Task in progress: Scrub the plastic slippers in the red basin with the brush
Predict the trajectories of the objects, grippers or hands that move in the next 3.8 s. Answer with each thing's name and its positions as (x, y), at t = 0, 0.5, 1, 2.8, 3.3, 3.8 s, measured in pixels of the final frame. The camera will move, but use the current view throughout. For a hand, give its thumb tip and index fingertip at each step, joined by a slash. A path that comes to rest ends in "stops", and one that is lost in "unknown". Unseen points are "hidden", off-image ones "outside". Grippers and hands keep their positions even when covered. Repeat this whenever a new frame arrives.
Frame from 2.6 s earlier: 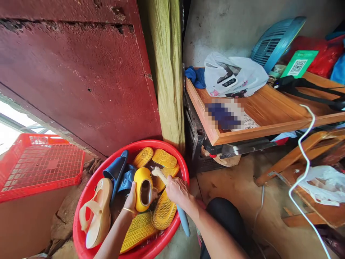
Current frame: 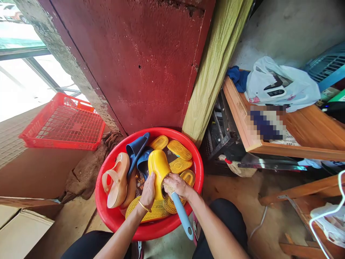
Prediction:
scrub brush with blue handle: (178, 205) (184, 212) (188, 193) (184, 186) (190, 182) (195, 178)
small yellow clog: (158, 171) (159, 166) (155, 160) (130, 162) (132, 166) (132, 166)
left hand: (154, 172)/(160, 170) (157, 166)/(155, 160) (156, 166)/(152, 162) (128, 162)/(116, 154) (181, 175)/(175, 163) unknown
right hand: (162, 178)/(163, 182) (171, 198)/(170, 198) (182, 181)/(183, 180) (180, 169)/(184, 163) unknown

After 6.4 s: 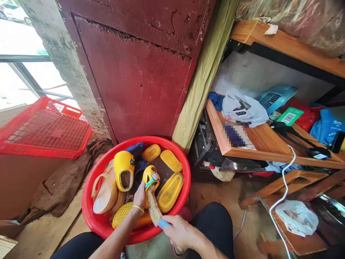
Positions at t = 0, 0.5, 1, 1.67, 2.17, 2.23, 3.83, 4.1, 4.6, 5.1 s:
scrub brush with blue handle: (160, 219) (158, 207) (157, 197) (177, 197) (178, 172) (179, 172) (175, 169) (166, 170) (177, 169) (172, 167)
small yellow slipper with teal insole: (151, 180) (152, 181) (152, 182) (148, 166) (123, 165) (119, 165) (142, 167) stops
yellow two-strap sandal with navy insole: (170, 192) (170, 192) (170, 192) (170, 192) (170, 192) (170, 192) (153, 176) (159, 179) (165, 165) (147, 171)

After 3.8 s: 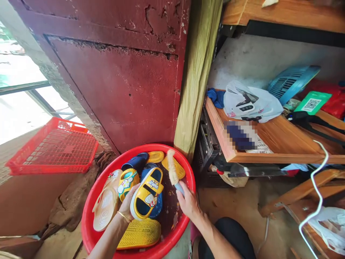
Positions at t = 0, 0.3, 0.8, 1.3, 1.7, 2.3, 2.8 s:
scrub brush with blue handle: (176, 180) (164, 183) (176, 182) (170, 180) (160, 205) (161, 217) (174, 216)
yellow two-strap sandal with navy insole: (147, 194) (152, 199) (156, 184) (141, 189) (146, 195) (156, 193) (164, 192)
left hand: (142, 184)/(152, 187) (146, 184)/(161, 189) (150, 205)/(157, 193) (131, 180)/(145, 178) (137, 180)/(152, 182) unknown
right hand: (177, 193)/(175, 183) (163, 199)/(166, 185) (169, 184)/(171, 187) (168, 194)/(167, 187) (169, 217)/(157, 203) (169, 235)/(160, 215) (182, 230)/(173, 207)

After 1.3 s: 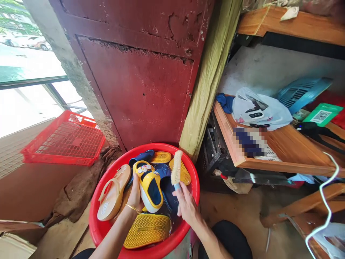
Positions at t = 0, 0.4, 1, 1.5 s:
scrub brush with blue handle: (177, 180) (166, 203) (166, 215) (179, 215)
yellow two-strap sandal with navy insole: (149, 186) (153, 192) (163, 191) (170, 190)
left hand: (139, 176)/(152, 175) (145, 177)/(159, 180) unknown
right hand: (176, 193)/(173, 186) (175, 216)/(164, 201) (173, 234)/(165, 213) (186, 230)/(178, 207)

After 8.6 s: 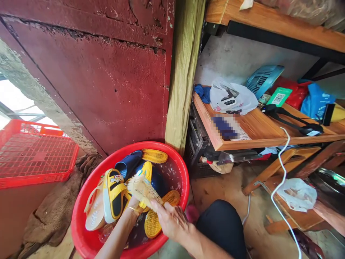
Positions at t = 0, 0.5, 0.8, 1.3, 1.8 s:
scrub brush with blue handle: (148, 196) (163, 184) (170, 178) (169, 170) (173, 171)
large yellow slipper with textured sole: (160, 215) (160, 215) (160, 215) (170, 204) (162, 206)

